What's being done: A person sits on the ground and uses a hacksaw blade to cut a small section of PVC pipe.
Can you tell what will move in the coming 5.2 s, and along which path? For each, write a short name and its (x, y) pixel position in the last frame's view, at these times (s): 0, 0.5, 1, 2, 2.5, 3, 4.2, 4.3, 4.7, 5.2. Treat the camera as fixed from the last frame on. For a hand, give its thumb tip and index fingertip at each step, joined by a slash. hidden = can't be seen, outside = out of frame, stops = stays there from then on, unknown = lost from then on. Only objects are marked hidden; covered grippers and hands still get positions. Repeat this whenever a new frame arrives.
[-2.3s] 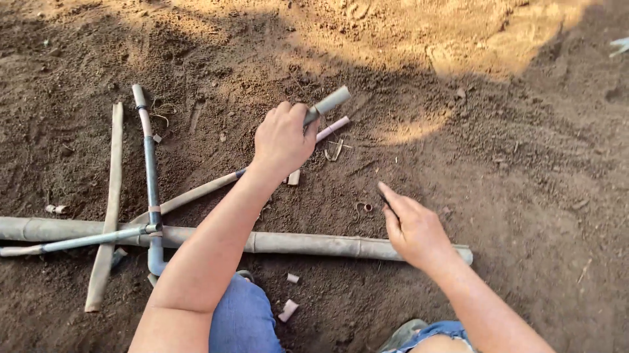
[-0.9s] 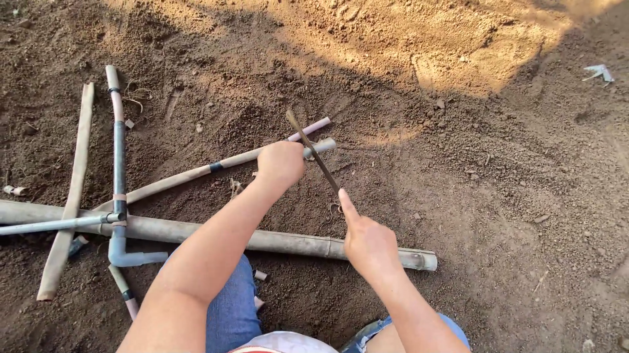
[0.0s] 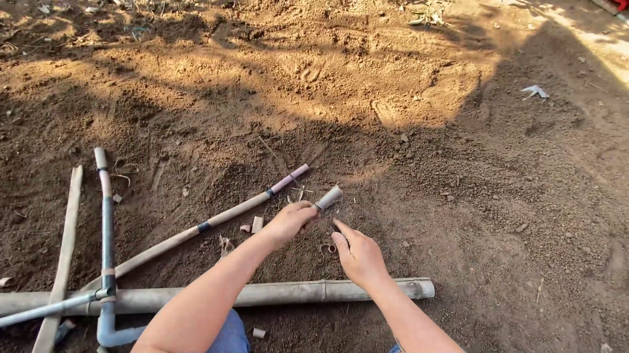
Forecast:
short gray PVC pipe: (322, 203) (292, 172) (301, 178) (291, 171) (304, 176) (315, 191) (315, 190) (313, 190) (305, 184) (305, 182)
hacksaw blade: (304, 197) (306, 197) (312, 194) (313, 202) (313, 191) (321, 201) (318, 195) (318, 194) (329, 187) (308, 193)
left hand: (316, 209)/(318, 217) (288, 185)/(286, 179) (296, 193)/(293, 188) (292, 188)/(288, 199) (295, 189)/(294, 194) (304, 196)/(301, 203) (308, 199)/(305, 197) (306, 201)/(302, 201) (296, 200)/(294, 194) (298, 191)/(299, 191)
right hand: (337, 233)/(334, 221) (339, 236)/(331, 219) (353, 237)/(342, 221) (362, 256)/(353, 238) (361, 250)/(352, 235) (357, 250)/(349, 234) (364, 253)/(354, 235) (363, 256)/(352, 237) (363, 256)/(360, 225) (351, 255)/(340, 226)

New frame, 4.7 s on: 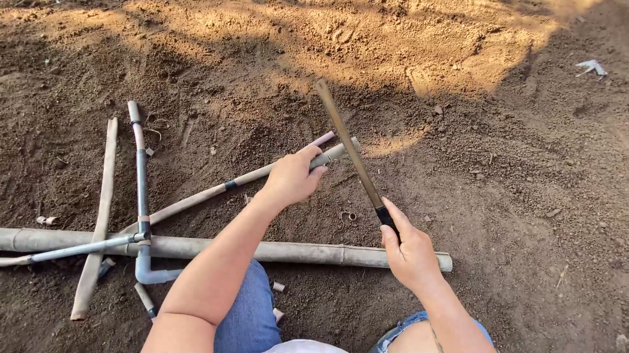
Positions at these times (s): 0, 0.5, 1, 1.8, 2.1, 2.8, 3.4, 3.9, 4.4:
short gray PVC pipe: (330, 155) (332, 153) (328, 157) (328, 145) (358, 183) (330, 147) (322, 140) (318, 140) (337, 164)
hacksaw blade: (356, 159) (334, 163) (330, 164) (333, 161) (343, 158) (337, 162) (335, 160) (332, 161) (341, 168)
left hand: (320, 170)/(318, 164) (324, 160)/(324, 162) (322, 164)/(318, 171) (318, 155)/(319, 154) (346, 188)/(341, 194) (322, 156)/(320, 160) (324, 151)/(317, 169) (315, 157)/(307, 165) (325, 184)/(317, 182)
right hand: (385, 232)/(385, 200) (373, 230)/(364, 200) (374, 235)/(364, 202) (378, 238)/(368, 205) (379, 229)/(368, 197) (381, 237)/(370, 203) (378, 234)/(370, 200) (378, 233)/(366, 203) (372, 227)/(362, 193)

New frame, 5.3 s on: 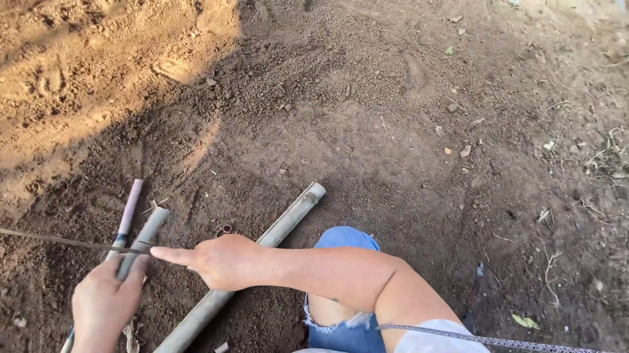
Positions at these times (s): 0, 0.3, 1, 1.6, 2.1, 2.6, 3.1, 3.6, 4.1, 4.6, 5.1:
short gray PVC pipe: (141, 244) (119, 236) (93, 245) (105, 245) (97, 240) (83, 246) (111, 240) (96, 240) (87, 242) (81, 254) (75, 255)
hacksaw blade: (84, 244) (73, 219) (118, 239) (148, 253) (151, 242) (143, 251) (149, 246) (148, 248) (160, 246) (164, 253) (157, 255)
left hand: (141, 263)/(133, 274) (116, 262)/(125, 252) (108, 258)/(110, 251) (111, 263)/(94, 250) (101, 259)/(92, 269) (91, 270)/(83, 280) (117, 263)/(112, 270) (100, 266)/(94, 274) (95, 265)/(90, 277) (75, 276)/(89, 273) (81, 277)/(74, 274)
right hand: (198, 265)/(155, 254) (193, 258)/(158, 236) (198, 267)/(180, 236) (230, 259)/(213, 255) (241, 252)/(228, 246) (234, 257)/(223, 264) (236, 255)/(225, 262) (237, 258)/(226, 266) (242, 251)/(234, 263) (248, 258)/(240, 251) (251, 259)/(230, 247)

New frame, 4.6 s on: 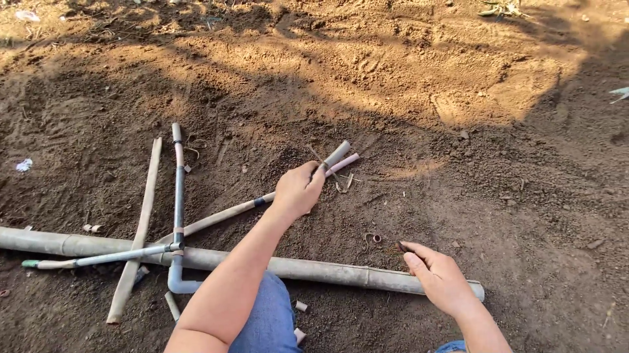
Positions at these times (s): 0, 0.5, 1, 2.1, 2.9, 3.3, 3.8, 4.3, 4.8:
short gray PVC pipe: (330, 161) (324, 159) (351, 179) (344, 182) (349, 183) (351, 179) stops
hacksaw blade: (360, 201) (360, 198) (356, 187) (353, 195) (356, 195) stops
left hand: (320, 170)/(321, 175) (317, 173)/(313, 168) (340, 189)/(328, 194) (338, 191)/(324, 194) (344, 195)/(326, 200) (340, 184)/(345, 195) (331, 193)/(330, 184) (339, 188)/(331, 196) (335, 185)/(328, 192)
right hand: (409, 259)/(402, 248) (414, 262)/(404, 239) (409, 265)/(393, 229) stops

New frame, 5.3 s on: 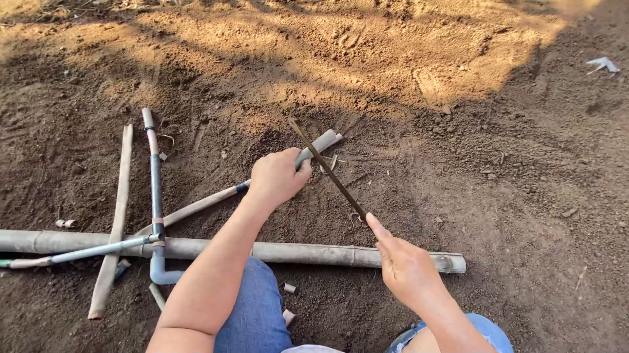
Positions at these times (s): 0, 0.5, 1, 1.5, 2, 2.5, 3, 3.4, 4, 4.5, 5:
short gray PVC pipe: (313, 149) (324, 153) (336, 179) (347, 189) (325, 164) (331, 156) (319, 156) (321, 155) (342, 181) (355, 189) (323, 156)
hacksaw blade: (331, 174) (334, 170) (332, 177) (341, 179) (333, 177) (345, 174) (330, 179) (333, 174) (336, 177) (340, 169) (335, 175)
left hand: (306, 163)/(300, 170) (314, 174)/(308, 179) (318, 184)/(311, 188) (337, 197)/(341, 188) (322, 180)/(311, 185) (322, 170)/(321, 172) (310, 163)/(313, 164) (311, 165)/(314, 169) (329, 187)/(327, 193) (344, 202)/(339, 206) (317, 175)/(320, 180)
right hand: (380, 247)/(370, 214) (383, 246)/(373, 211) (380, 250)/(369, 216) (380, 249)/(370, 214) (379, 252)/(370, 218) (381, 249)/(378, 215) (384, 249)/(374, 217) (392, 246)/(380, 219) (391, 247)/(379, 218) (389, 246)/(378, 216) (397, 248)/(385, 218)

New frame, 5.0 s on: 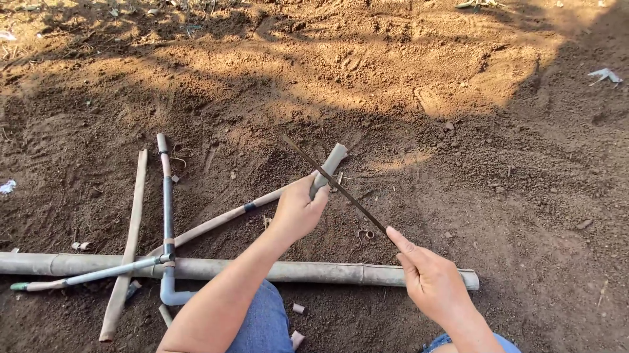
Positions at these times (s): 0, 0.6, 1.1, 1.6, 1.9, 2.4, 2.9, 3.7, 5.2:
hacksaw blade: (340, 188) (343, 193) (362, 182) (358, 182) (346, 189) (348, 186) (341, 191) (339, 195) (335, 196)
left hand: (322, 189)/(325, 193) (320, 179)/(326, 186) (305, 168)/(323, 184) (315, 173)/(324, 180) (318, 177)/(330, 183) (313, 177)/(324, 184) (322, 183)/(328, 191) (323, 186)/(329, 195) (315, 185)/(323, 194)
right hand: (403, 260)/(390, 231) (404, 262)/(392, 234) (408, 258)/(404, 225) (403, 260)/(401, 227) (398, 261)/(390, 229) (398, 259)/(391, 227) (396, 261)/(387, 231) (395, 259)/(383, 231) (392, 261)/(381, 231)

